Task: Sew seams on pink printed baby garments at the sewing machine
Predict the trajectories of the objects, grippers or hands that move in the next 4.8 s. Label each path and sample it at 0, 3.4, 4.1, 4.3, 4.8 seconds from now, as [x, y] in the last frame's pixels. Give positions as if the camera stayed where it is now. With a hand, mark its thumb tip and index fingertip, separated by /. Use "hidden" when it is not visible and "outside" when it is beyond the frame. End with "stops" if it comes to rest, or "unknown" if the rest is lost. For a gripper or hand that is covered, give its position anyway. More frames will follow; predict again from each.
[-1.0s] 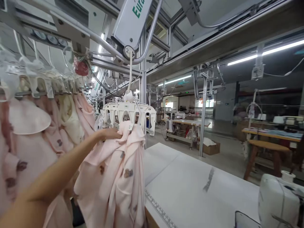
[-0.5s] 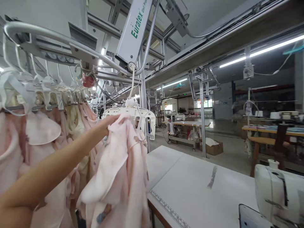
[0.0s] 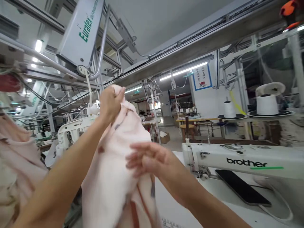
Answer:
pink printed baby garment: [121, 158] [168, 202] [190, 225] [194, 226] outside
left hand: [125, 88]/[123, 96] [144, 190]/[141, 182] [147, 200]/[159, 191] [184, 201]/[184, 189] [196, 205]/[200, 205]
right hand: [142, 161]/[131, 155] [178, 171]/[182, 175] [213, 199]/[210, 215] [202, 195]/[194, 201] [207, 205]/[198, 194]

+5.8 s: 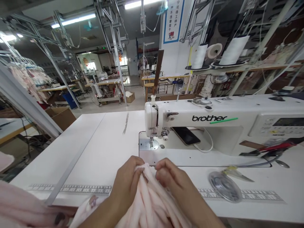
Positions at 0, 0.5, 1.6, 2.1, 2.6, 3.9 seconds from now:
pink printed baby garment: [148, 203] [148, 187] [150, 173] [152, 168] [149, 175] [149, 175]
left hand: [142, 165]/[145, 169] [154, 149]/[153, 149] [150, 142]/[151, 145] [149, 142]/[151, 144] [151, 141]/[152, 140] [147, 140]/[150, 142]
right hand: [153, 168]/[153, 172] [157, 151]/[157, 155] unknown

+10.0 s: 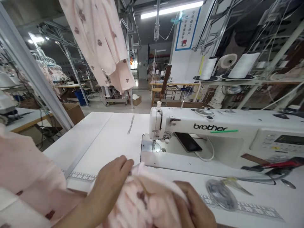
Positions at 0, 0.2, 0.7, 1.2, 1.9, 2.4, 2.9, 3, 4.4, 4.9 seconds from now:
pink printed baby garment: [150, 201] [152, 203] [162, 205] [158, 208] [160, 207] [153, 203] [151, 187] [152, 186] [152, 169] [151, 173]
left hand: [122, 177]/[131, 172] [147, 171]/[149, 170] [156, 172]/[158, 176] [157, 179]/[162, 180] [154, 181]/[162, 185] [154, 168]/[156, 159] [156, 155]/[154, 159] [156, 151]/[152, 156] [152, 145]/[153, 146] [151, 145]/[151, 146]

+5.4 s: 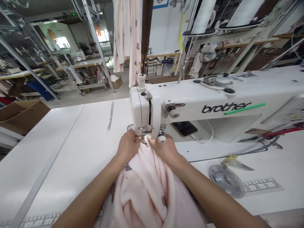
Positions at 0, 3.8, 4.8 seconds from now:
pink printed baby garment: [145, 187] outside outside

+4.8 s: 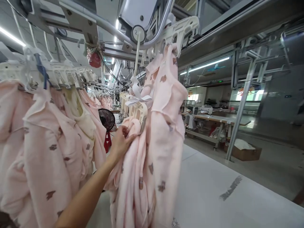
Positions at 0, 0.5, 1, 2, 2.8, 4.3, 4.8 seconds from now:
pink printed baby garment: [131, 174] [135, 169] hidden outside outside outside outside
left hand: [134, 135]/[127, 130] [148, 115]/[148, 115] outside outside outside outside outside

